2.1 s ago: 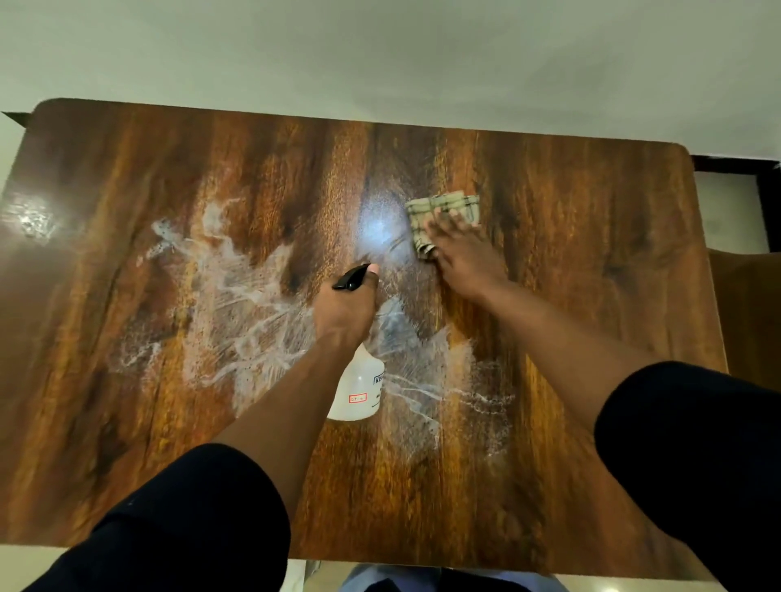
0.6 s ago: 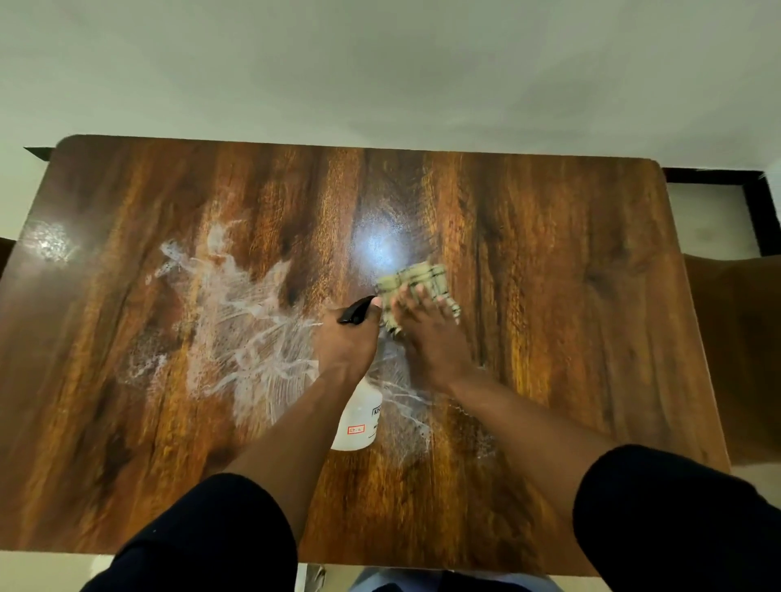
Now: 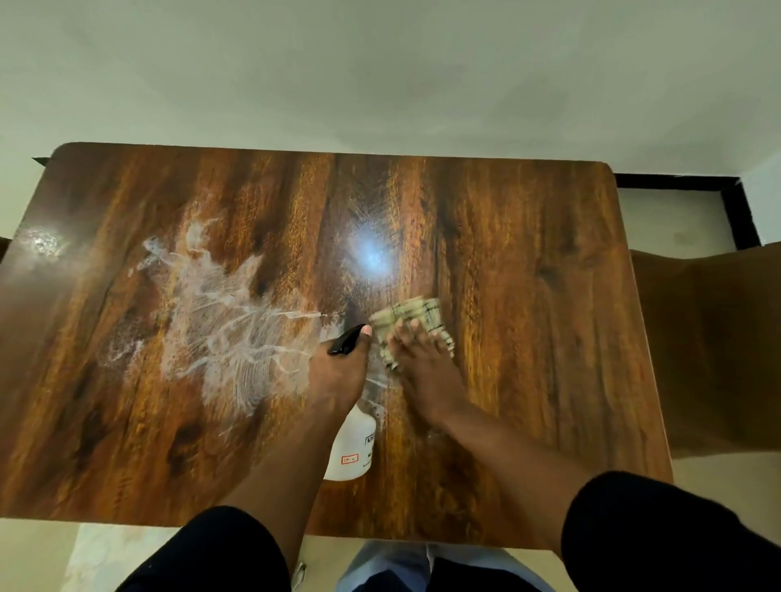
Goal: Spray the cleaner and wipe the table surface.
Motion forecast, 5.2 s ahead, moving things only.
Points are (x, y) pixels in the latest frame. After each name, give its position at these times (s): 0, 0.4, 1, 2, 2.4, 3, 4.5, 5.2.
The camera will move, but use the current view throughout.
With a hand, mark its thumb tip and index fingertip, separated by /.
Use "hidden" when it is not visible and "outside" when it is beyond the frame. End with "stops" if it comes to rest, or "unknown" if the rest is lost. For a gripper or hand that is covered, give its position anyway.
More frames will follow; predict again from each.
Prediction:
white spray bottle with black trigger: (353, 421) (374, 474) (384, 533) (365, 579) (332, 589) (270, 570) (249, 496) (255, 475)
beige checked cloth: (411, 327) (483, 335) (502, 354) (473, 453) (471, 465) (368, 425) (302, 382) (288, 350)
left hand: (368, 323)/(367, 355) (383, 371)/(384, 398) (380, 424)/(362, 440) (403, 475)/(394, 498) (380, 489)/(365, 496) (293, 460)/(281, 477) (249, 393)/(253, 411) (249, 380)/(259, 401)
right hand: (396, 366)/(394, 329) (471, 362)/(469, 326) (485, 379)/(484, 343) (481, 498)/(460, 458) (453, 504)/(450, 460) (350, 455)/(349, 416) (313, 417)/(284, 390) (296, 384)/(276, 360)

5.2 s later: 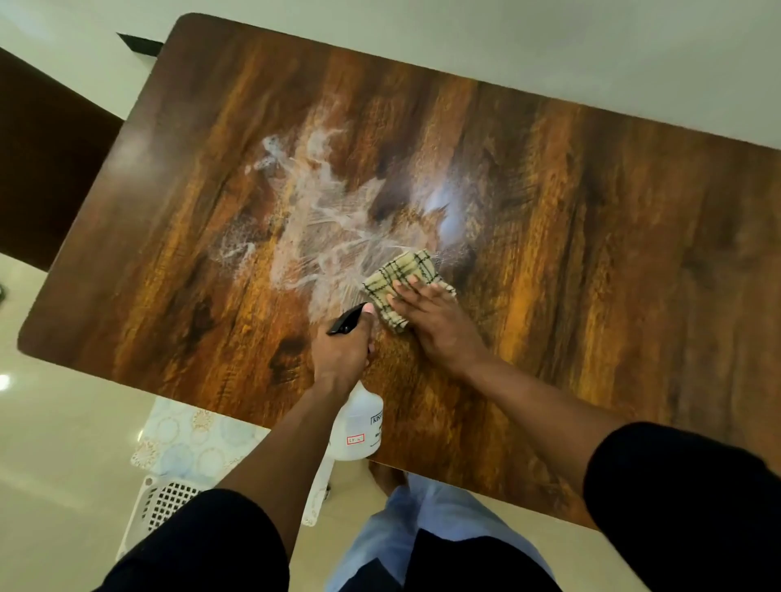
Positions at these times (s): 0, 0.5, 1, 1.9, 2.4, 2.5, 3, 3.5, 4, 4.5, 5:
white spray bottle with black trigger: (356, 400) (350, 378) (334, 357) (283, 335) (267, 326) (264, 324) (260, 304) (253, 282) (258, 270) (251, 275) (235, 275)
beige checked cloth: (406, 286) (401, 251) (412, 213) (339, 223) (308, 209) (307, 212) (300, 204) (338, 135) (336, 124) (288, 136) (240, 159)
left hand: (364, 307)/(363, 330) (352, 285)/(348, 308) (335, 262)/(338, 283) (291, 243)/(298, 262) (267, 231)/(272, 246) (268, 230)/(274, 247) (260, 211)/(270, 227) (252, 192)/(254, 206) (258, 181)/(261, 196) (243, 186)/(258, 210) (231, 187)/(242, 214)
right hand: (408, 323)/(391, 293) (387, 288)/(380, 256) (399, 241)/(391, 210) (349, 254)/(328, 229) (302, 243)/(294, 223) (320, 247)/(294, 223) (303, 238)/(286, 217) (331, 163)/(318, 138) (335, 150)/(321, 123) (295, 161)/(268, 138) (261, 187)/(221, 165)

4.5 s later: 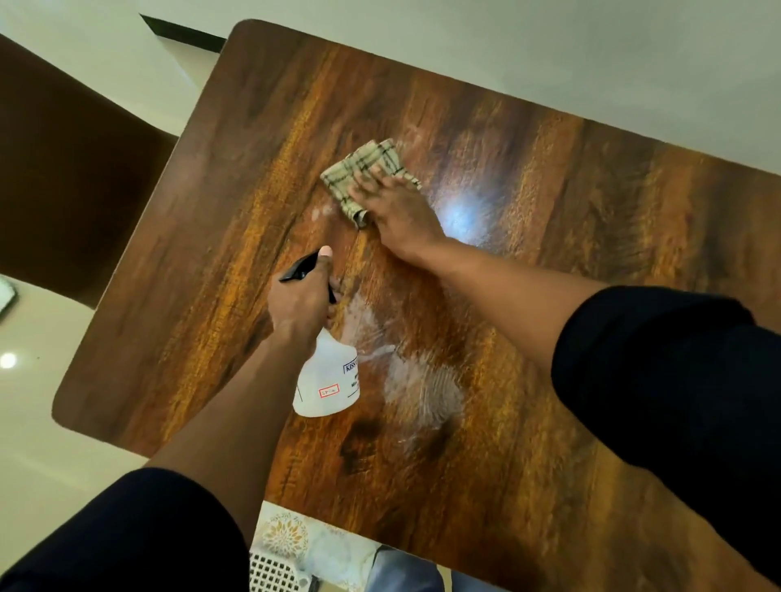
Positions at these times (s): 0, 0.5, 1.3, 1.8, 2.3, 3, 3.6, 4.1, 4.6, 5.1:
white spray bottle with black trigger: (326, 352) (308, 351) (326, 332) (328, 328) (315, 344) (311, 427) (306, 482) (286, 491) (293, 503) (293, 535)
beige checked cloth: (367, 181) (313, 206) (414, 126) (357, 182) (390, 139) (376, 227) (322, 254) (261, 352) (331, 306) (391, 285)
left hand: (321, 247)/(335, 272) (307, 247)/(317, 278) (326, 230)/(338, 263) (329, 225)/(340, 263) (313, 241)/(326, 273) (296, 319)/(311, 352) (267, 384)/(275, 402) (248, 392)/(258, 405) (267, 398)/(283, 417) (279, 427)/(293, 443)
right hand: (374, 210)/(345, 182) (333, 239)/(291, 214) (406, 156)/(396, 119) (368, 218)/(344, 191) (376, 172)/(369, 135) (364, 261)/(353, 225) (340, 277)/(297, 254) (290, 391)/(247, 379) (337, 344)/(306, 308) (400, 326)/(371, 279)

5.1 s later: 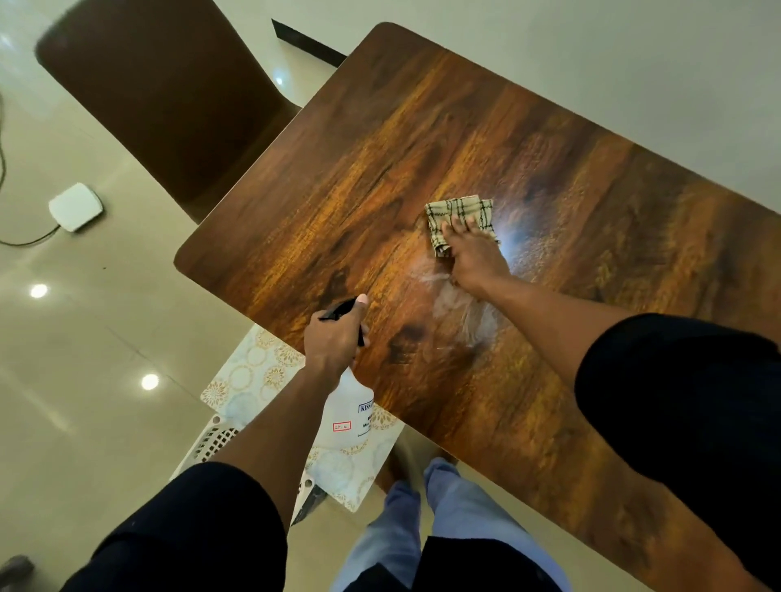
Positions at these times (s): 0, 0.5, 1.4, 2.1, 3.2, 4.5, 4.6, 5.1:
white spray bottle with black trigger: (345, 386) (356, 392) (372, 401) (390, 424) (415, 408) (462, 423) (460, 432) (421, 456)
beige checked cloth: (460, 223) (424, 273) (492, 272) (516, 306) (501, 294) (597, 334) (592, 338) (533, 390)
left hand: (358, 295)/(359, 320) (378, 301)/(382, 334) (405, 315)/(393, 333) (427, 339)/(413, 352) (432, 316)/(416, 333) (496, 330)/(469, 349) (493, 338)/(469, 357) (465, 364)/(447, 369)
right hand: (459, 258)/(445, 216) (442, 305)/(413, 272) (478, 300)/(477, 267) (500, 340)/(501, 295) (469, 318)/(487, 276) (564, 352)/(587, 318) (551, 349)/(578, 318) (498, 409)/(520, 369)

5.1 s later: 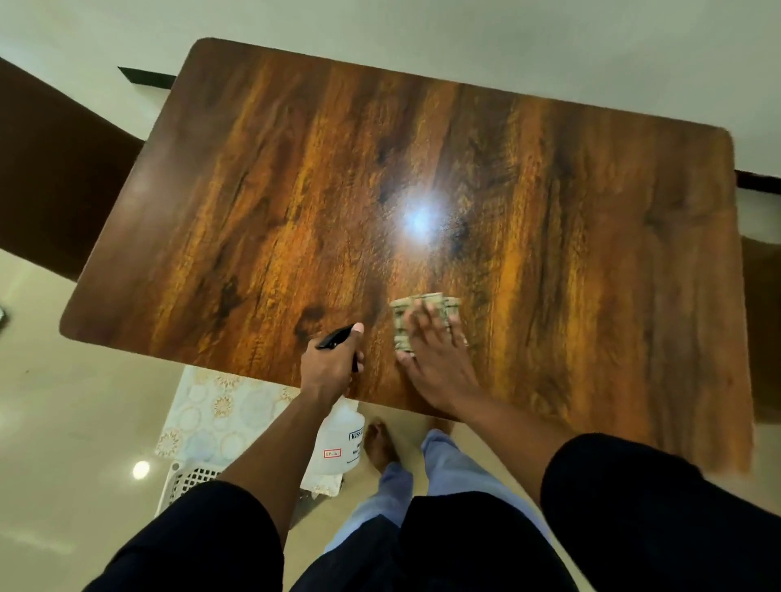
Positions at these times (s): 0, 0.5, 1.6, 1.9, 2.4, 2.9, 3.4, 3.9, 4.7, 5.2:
white spray bottle with black trigger: (340, 415) (358, 432) (513, 478) (565, 483) (627, 485) (640, 469) (599, 462) (562, 463) (485, 449) (384, 467)
beige checked cloth: (426, 323) (435, 351) (668, 440) (693, 458) (750, 480) (759, 438) (754, 417) (674, 449) (571, 413) (475, 390)
left hand: (354, 322)/(343, 333) (395, 349)/(380, 367) (586, 415)/(563, 428) (645, 426)/(613, 439) (712, 442)/(680, 462) (722, 424)/(696, 446) (676, 411)/(646, 433) (638, 410)/(606, 430) (553, 384)/(530, 406) (405, 377)/(405, 403)
right hand: (401, 351)/(411, 310) (405, 377)/(420, 337) (635, 450)/(659, 421) (657, 466)/(681, 439) (715, 481)/(743, 464) (731, 443)/(755, 418) (729, 428)/(750, 397) (632, 463)/(662, 428) (535, 433)/(551, 395) (467, 425)/(448, 396)

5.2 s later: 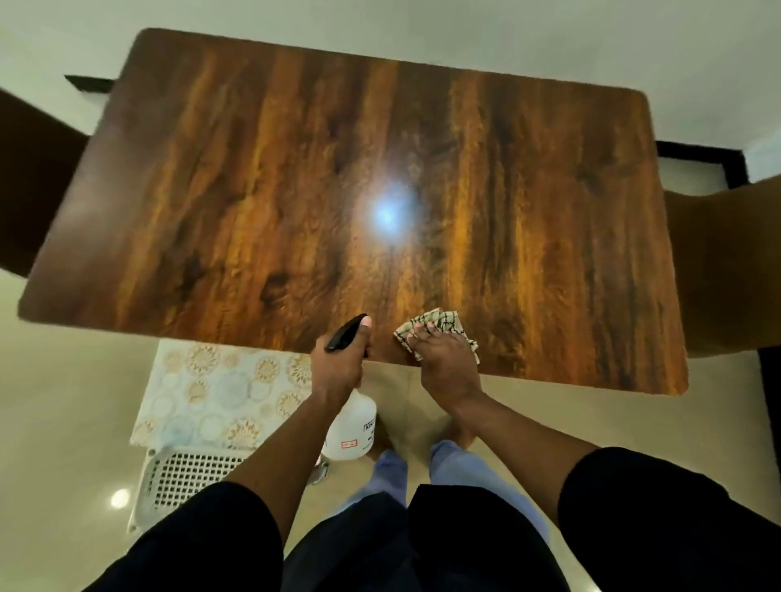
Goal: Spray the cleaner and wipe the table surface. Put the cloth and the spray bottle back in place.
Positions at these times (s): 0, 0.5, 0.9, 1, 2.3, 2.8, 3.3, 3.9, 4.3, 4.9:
white spray bottle with black trigger: (353, 406) (282, 479) (287, 555) (279, 563) (203, 487) (207, 504) stops
beige checked cloth: (436, 334) (288, 401) (279, 449) (277, 464) (256, 482) (257, 482) (272, 466) (266, 468) (230, 491) (97, 524)
left hand: (365, 321)/(369, 347) (248, 398)/(253, 397) (220, 500)/(229, 496) (206, 516)/(225, 509) (206, 469)/(203, 459) (218, 479)/(199, 467) (258, 501)/(207, 505) (242, 529)/(201, 523) (168, 568)/(172, 553) (103, 550)/(95, 547)
right hand: (430, 367)/(411, 344) (290, 404)/(273, 398) (280, 451)/(251, 443) (275, 463)/(237, 459) (226, 488)/(233, 474) (232, 491)/(243, 477) (242, 483)/(214, 460) (224, 480)/(242, 465) (203, 494)/(204, 495) (81, 528)/(70, 522)

